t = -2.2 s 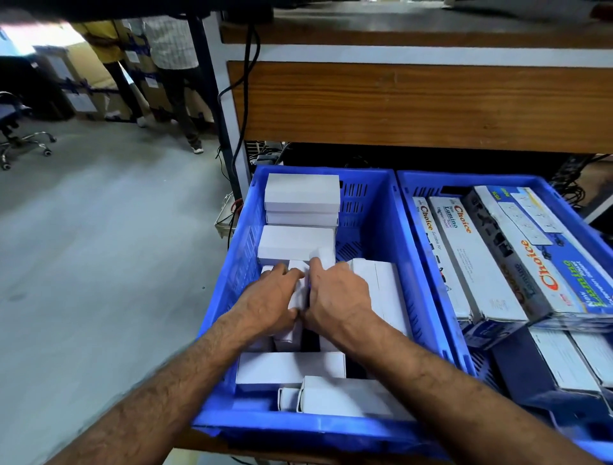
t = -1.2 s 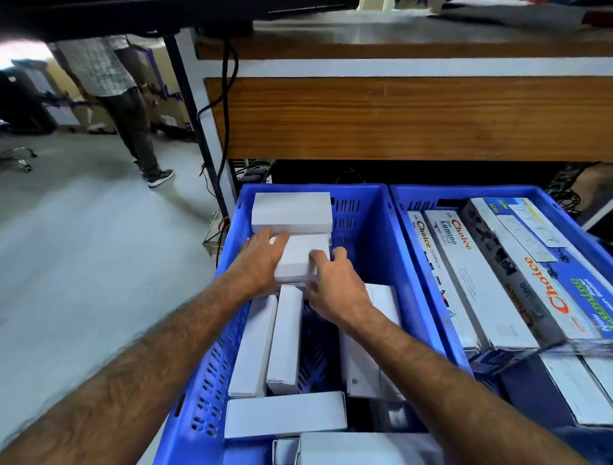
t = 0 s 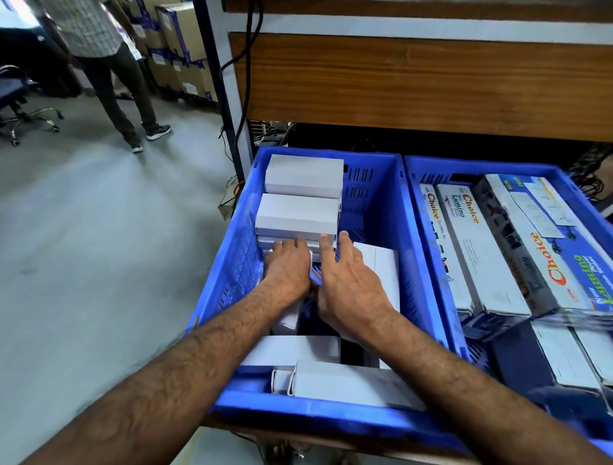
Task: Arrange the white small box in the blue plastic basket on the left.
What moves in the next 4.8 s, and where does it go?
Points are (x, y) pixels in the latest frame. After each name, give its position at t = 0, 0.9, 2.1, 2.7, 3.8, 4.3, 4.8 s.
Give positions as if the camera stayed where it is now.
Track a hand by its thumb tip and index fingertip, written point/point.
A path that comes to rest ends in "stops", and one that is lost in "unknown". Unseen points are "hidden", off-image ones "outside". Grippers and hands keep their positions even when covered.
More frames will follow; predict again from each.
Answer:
small white box: (290, 302) (303, 221) (296, 200) stops
small white box: (259, 299) (259, 299) (267, 299) (308, 263) (289, 274) (290, 266) (297, 274)
small white box: (365, 264) (365, 264) (365, 264) (365, 264) (365, 264) (365, 264) (363, 277)
left hand: (308, 279)/(296, 244) (282, 208)/(271, 210) (289, 287)/(264, 251) (297, 288)/(299, 249) (279, 270)/(282, 259) (282, 282)/(281, 269) (377, 307)/(364, 303)
right hand: (322, 287)/(327, 230) (320, 256)/(349, 210) (307, 242)/(317, 203) (324, 278)/(325, 252) (320, 273)/(319, 263) (323, 283)/(316, 265) (378, 350)/(366, 267)

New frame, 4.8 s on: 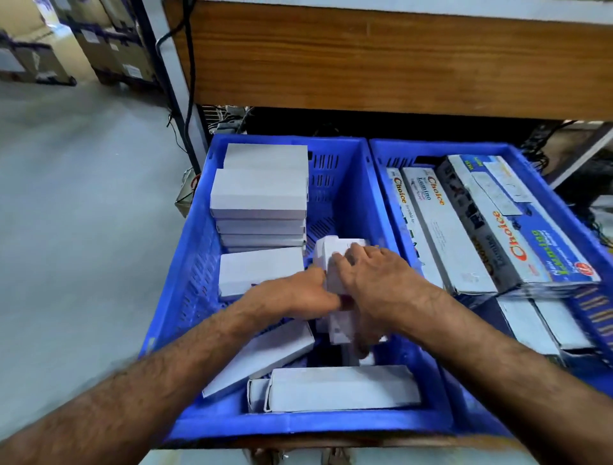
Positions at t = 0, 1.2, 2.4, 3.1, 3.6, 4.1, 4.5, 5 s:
small white box: (339, 283) (282, 255) (265, 258) (253, 285) stops
small white box: (356, 245) (356, 245) (356, 245) (327, 290) (321, 269) (277, 244) (267, 242) (258, 245)
left hand: (353, 301)/(340, 298) (246, 269)/(260, 235) (244, 281)/(242, 240) (288, 310)/(290, 247) (331, 319)/(301, 247) (258, 289)/(254, 225) (229, 264)/(244, 212) (244, 272)/(238, 236)
right hand: (357, 346)/(338, 260) (314, 273)/(315, 235) (289, 280)/(289, 237) (314, 270)/(331, 225) (320, 245)/(348, 205) (287, 247)/(320, 238) (279, 257)/(308, 246) (287, 271)/(311, 251)

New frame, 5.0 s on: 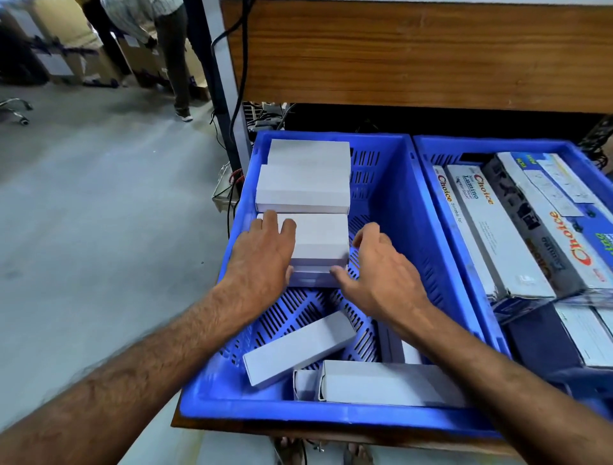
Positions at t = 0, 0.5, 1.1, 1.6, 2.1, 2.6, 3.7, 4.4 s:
small white box: (299, 348) (303, 346) (313, 302) (309, 306) (310, 304) (308, 315) (305, 315) (304, 301)
left hand: (289, 265)/(284, 230) (274, 376)/(280, 338) (269, 306)/(289, 269) (266, 320)/(284, 284) (265, 314)/(281, 285) (275, 335)/(289, 281) (300, 322)/(282, 310) (284, 325)/(290, 322)
right hand: (332, 265)/(358, 247) (342, 343)/(334, 320) (340, 325)/(336, 288) (344, 319)/(344, 311) (337, 338)/(342, 297) (338, 342)/(334, 306) (319, 312)/(338, 318) (337, 304)/(350, 301)

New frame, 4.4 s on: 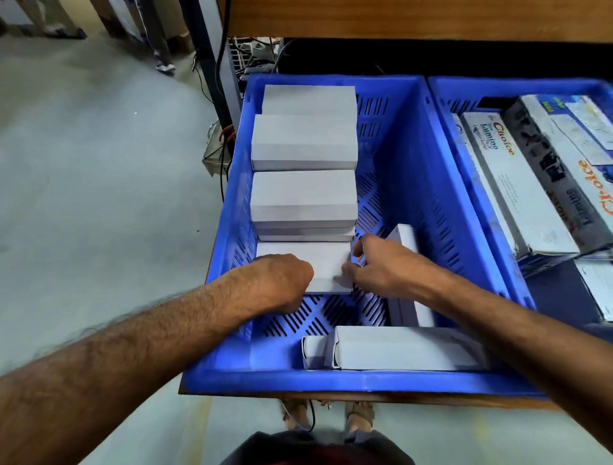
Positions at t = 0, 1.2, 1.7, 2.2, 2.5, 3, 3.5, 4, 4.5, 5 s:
small white box: (308, 266) hidden (312, 292) (312, 292) (312, 292) (312, 292) hidden hidden hidden hidden
small white box: (410, 349) (379, 294) (321, 264) (316, 259) (309, 259) (309, 259) (309, 259) (309, 259) (309, 259) hidden
small white box: (316, 351) (316, 351) (316, 351) (316, 351) (316, 351) (352, 348) (358, 333) (338, 268) (328, 249) (321, 244)
small white box: (408, 278) (408, 278) (408, 278) (408, 278) (408, 278) (408, 278) (408, 278) (408, 278) (408, 278) (409, 249)
left hand: (288, 291)/(294, 287) (330, 333)/(339, 264) (269, 279)/(285, 231) (274, 275)/(291, 232) (315, 336)/(308, 297) (317, 357)/(317, 325) (317, 329)/(314, 301) (289, 257)/(297, 233) (319, 270)/(292, 223) (337, 284)/(336, 210)
right hand: (344, 268)/(357, 264) (400, 335)/(380, 277) (338, 300)/(354, 240) (327, 288)/(353, 235) (367, 351)/(363, 297) (370, 358)/(367, 328) (362, 319)/(362, 308) (360, 316)/(372, 229) (335, 275)/(356, 218) (397, 258)/(406, 228)

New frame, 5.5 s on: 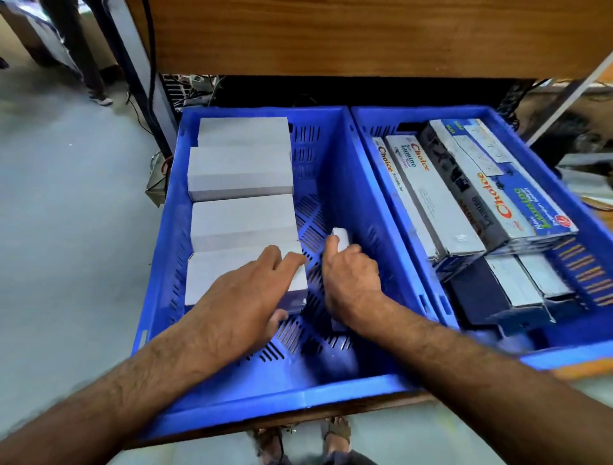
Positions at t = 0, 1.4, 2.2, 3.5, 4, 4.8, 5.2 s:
small white box: (240, 172) (240, 172) (240, 172) (240, 172) (240, 172) (245, 163) (243, 157)
small white box: (339, 264) (268, 323) (266, 353) (253, 351) (252, 341) (249, 316) (249, 316)
left hand: (289, 308)/(306, 254) (254, 381)/(263, 291) (249, 352)/(252, 330) (238, 295)/(228, 289) (245, 292)/(230, 284) (233, 194)/(222, 146) (228, 194)/(221, 140)
right hand: (334, 275)/(340, 231) (330, 375)/(318, 289) (286, 365)/(304, 329) (288, 349)/(304, 340) (280, 343)/(295, 344) (270, 185)/(272, 132) (273, 189)/(275, 132)

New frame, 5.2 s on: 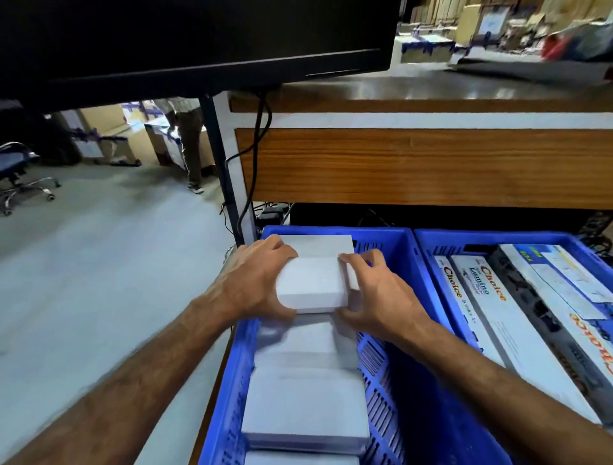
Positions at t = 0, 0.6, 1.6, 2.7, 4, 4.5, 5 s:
small white box: (312, 283) outside outside outside outside outside hidden
small white box: (316, 245) (316, 245) (316, 245) (316, 245) (322, 251) (318, 341) outside
left hand: (295, 319)/(294, 264) outside/(284, 433) outside/(281, 444) outside/(283, 449) (307, 274)/(283, 237) (299, 397)/(285, 313) outside
right hand: (337, 314)/(342, 259) outside/(347, 435) outside outside/(379, 460) (339, 269)/(344, 236) (351, 397)/(351, 308) outside

